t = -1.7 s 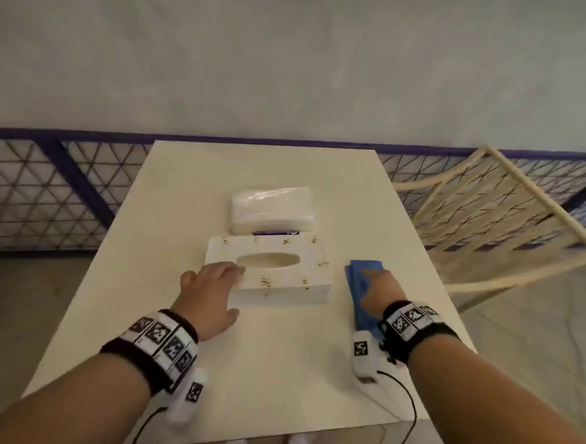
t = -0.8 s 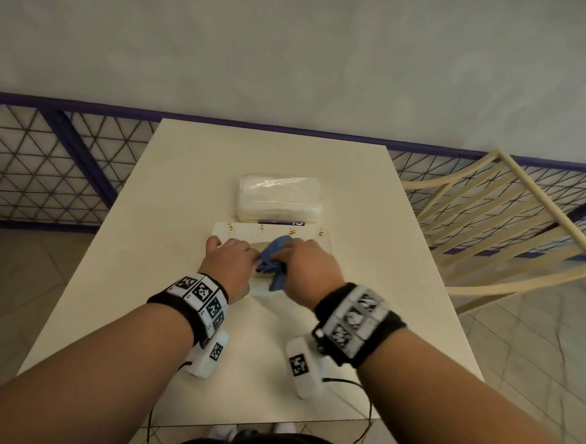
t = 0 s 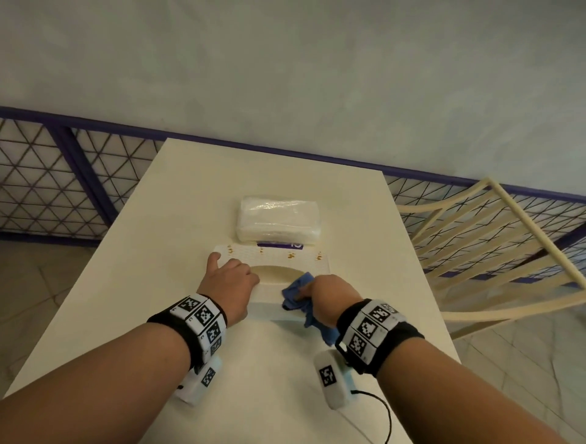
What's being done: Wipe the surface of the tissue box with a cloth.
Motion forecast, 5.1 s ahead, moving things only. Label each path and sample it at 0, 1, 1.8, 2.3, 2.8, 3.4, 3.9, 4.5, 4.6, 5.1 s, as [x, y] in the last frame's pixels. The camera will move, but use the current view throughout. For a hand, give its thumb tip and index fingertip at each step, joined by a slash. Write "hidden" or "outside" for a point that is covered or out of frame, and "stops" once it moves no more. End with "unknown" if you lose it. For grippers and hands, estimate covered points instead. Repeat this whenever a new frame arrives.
white tissue box cover: [271, 279] [274, 275] [271, 281] [276, 281] [261, 280] [262, 279] [286, 295] [277, 283] stops
blue cloth: [303, 298] [276, 278] [300, 286] [313, 289] [316, 270] [307, 270] [347, 326] [290, 265] [290, 265] [298, 281]
left hand: [243, 299]/[258, 278] [245, 296]/[258, 282] [244, 301]/[259, 278] [243, 302]/[257, 282] [273, 315]/[287, 285] [270, 300]/[283, 290] [261, 300]/[287, 292] [293, 343]/[291, 313] stops
right hand: [310, 306]/[301, 300] [275, 305]/[271, 289] [317, 300]/[296, 291] [329, 298]/[309, 290] [323, 287]/[312, 264] [315, 296]/[303, 266] [352, 315]/[335, 310] [293, 285]/[287, 260] [290, 285]/[284, 261] [305, 294]/[294, 271]

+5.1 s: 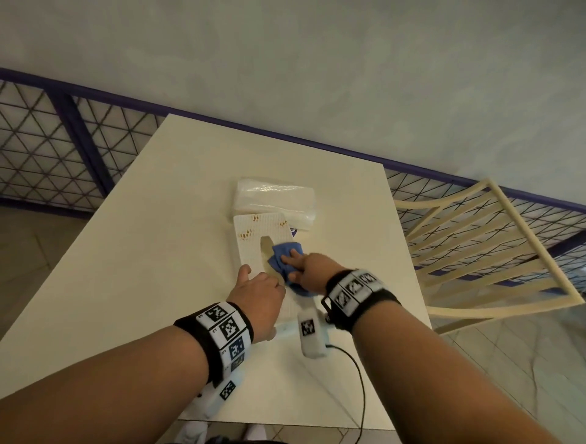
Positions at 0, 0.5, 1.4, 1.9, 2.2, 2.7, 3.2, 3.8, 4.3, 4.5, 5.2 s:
white tissue box cover: [268, 263] [270, 262] [272, 280] [271, 274] [275, 274] [273, 272] [275, 273] [270, 272] [268, 274] [272, 270] [268, 274]
blue cloth: [287, 263] [293, 278] [325, 250] [298, 260] [317, 256] [313, 257] [314, 257] [294, 251] [288, 261] [315, 221] [280, 239]
left hand: [276, 323]/[278, 295] [277, 325]/[278, 296] [264, 329]/[263, 286] [270, 309]/[261, 290] [270, 310]/[261, 290] [270, 312]/[262, 286] [270, 312]/[263, 285] [269, 308]/[262, 288] [270, 307]/[263, 288] [270, 308]/[263, 289] [269, 307]/[264, 282]
right hand: [293, 276]/[284, 254] [298, 292]/[286, 268] [332, 255]/[328, 253] [292, 279]/[291, 256] [323, 268]/[319, 256] [324, 275]/[311, 257] [329, 273]/[314, 257] [296, 275]/[290, 247] [297, 268]/[288, 258] [323, 228]/[316, 218] [283, 260]/[277, 238]

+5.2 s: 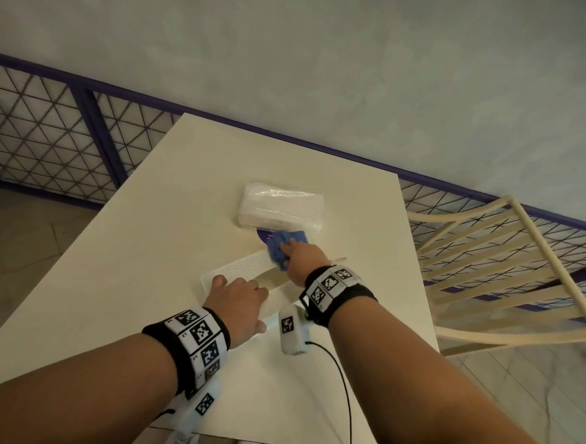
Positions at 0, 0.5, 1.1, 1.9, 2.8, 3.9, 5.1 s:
white tissue box cover: [268, 283] [268, 284] [261, 288] [271, 283] [278, 287] [289, 282] [290, 254]
blue cloth: [285, 246] [304, 243] [282, 249] [272, 288] [269, 310] [329, 229] [330, 194]
left hand: [268, 318]/[265, 291] [260, 327]/[238, 256] [246, 333]/[225, 247] [246, 335]/[226, 249] [249, 332]/[245, 261] [271, 263]/[291, 256] [272, 238]/[288, 225]
right hand: [286, 268]/[281, 246] [307, 264]/[305, 241] [292, 260]/[284, 250] [282, 299]/[271, 287] [287, 313]/[273, 301] [321, 241]/[328, 211] [318, 213]/[325, 181]

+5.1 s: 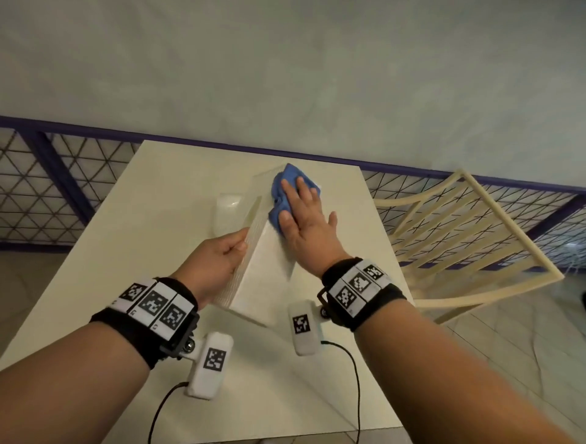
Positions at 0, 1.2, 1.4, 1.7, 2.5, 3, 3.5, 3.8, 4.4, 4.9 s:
white tissue box cover: [264, 254] [247, 270] [207, 247] [239, 227] [224, 233] [227, 232] [280, 236] [237, 239] [244, 243] [238, 240]
blue cloth: [290, 192] [309, 249] [289, 246] [283, 240] [249, 206] [282, 215] [202, 246] [291, 221] [272, 223] [247, 224]
left hand: [244, 242]/[258, 227] [235, 263]/[246, 235] [278, 299]/[264, 214] [237, 265]/[231, 204] [247, 255]/[227, 205] [212, 280]/[201, 207] [219, 274]/[211, 230] [198, 290]/[184, 236] [208, 292]/[196, 239] [212, 285]/[192, 235]
right hand: [282, 211]/[284, 181] [300, 218]/[300, 222] [282, 213]/[284, 215] [293, 202]/[282, 214] [246, 228]/[240, 194] [244, 250]/[265, 167] [192, 295]/[179, 226] [282, 236]/[283, 202] [257, 230]/[263, 200] [229, 246]/[235, 210]

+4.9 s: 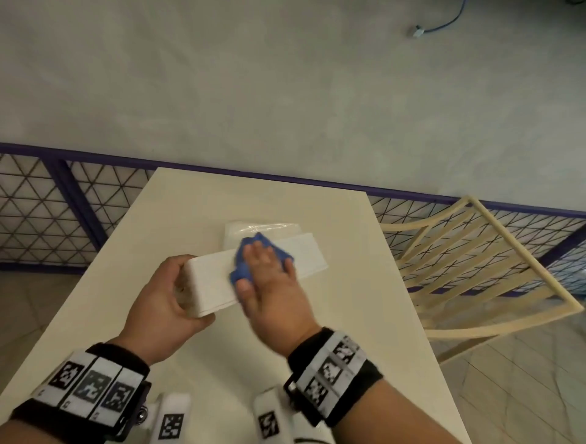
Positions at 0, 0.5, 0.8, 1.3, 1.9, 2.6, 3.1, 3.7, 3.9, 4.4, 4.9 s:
white tissue box cover: [247, 273] [281, 271] [249, 286] [245, 281] [235, 280] [245, 284] [233, 273] [256, 273] [251, 272] [238, 282] [253, 294]
blue cloth: [256, 256] [230, 267] [312, 270] [314, 268] [288, 266] [318, 281] [321, 270] [297, 272] [295, 267] [271, 269] [309, 299]
translucent tissue box base plate: hidden hidden hidden hidden hidden [256, 312] [241, 306] hidden hidden hidden hidden
left hand: [220, 319]/[203, 268] [231, 322]/[218, 273] [216, 332]/[203, 278] [214, 328]/[198, 275] [217, 322]/[202, 271] [204, 336]/[196, 269] [190, 320]/[174, 256] [252, 314]/[236, 253] [246, 312]/[233, 252] [241, 320]/[225, 261] [240, 334]/[230, 271]
right hand: [239, 280]/[245, 243] [216, 289]/[217, 251] [314, 249]/[317, 231] [314, 253]/[317, 233] [287, 263]/[286, 236] [317, 265]/[319, 243] [297, 292]/[312, 224] [306, 262]/[297, 227] [295, 257]/[299, 224] [266, 272]/[267, 234] [309, 274]/[308, 251]

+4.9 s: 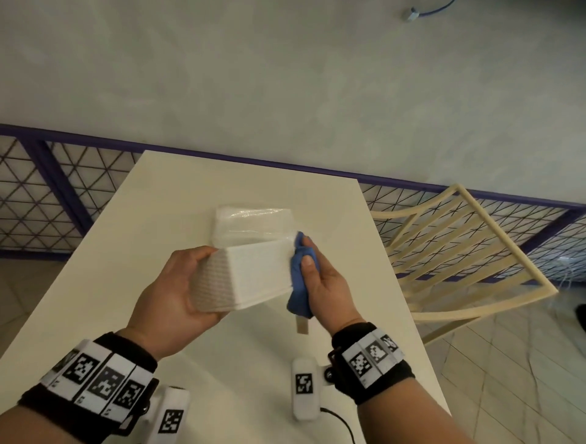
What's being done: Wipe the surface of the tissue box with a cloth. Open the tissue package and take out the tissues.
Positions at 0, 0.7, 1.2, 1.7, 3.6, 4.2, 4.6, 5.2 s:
white tissue box cover: [245, 275] [216, 299] [228, 295] [222, 283] hidden hidden [356, 242] [356, 242]
blue cloth: [301, 277] [336, 364] [332, 331] [331, 343] stops
left hand: [232, 314]/[222, 252] [242, 344]/[268, 301] [249, 346]/[253, 302] [239, 376]/[237, 362] unknown
right hand: [301, 256]/[300, 234] [346, 334]/[326, 319] [318, 355]/[316, 316] [238, 301]/[241, 235] unknown

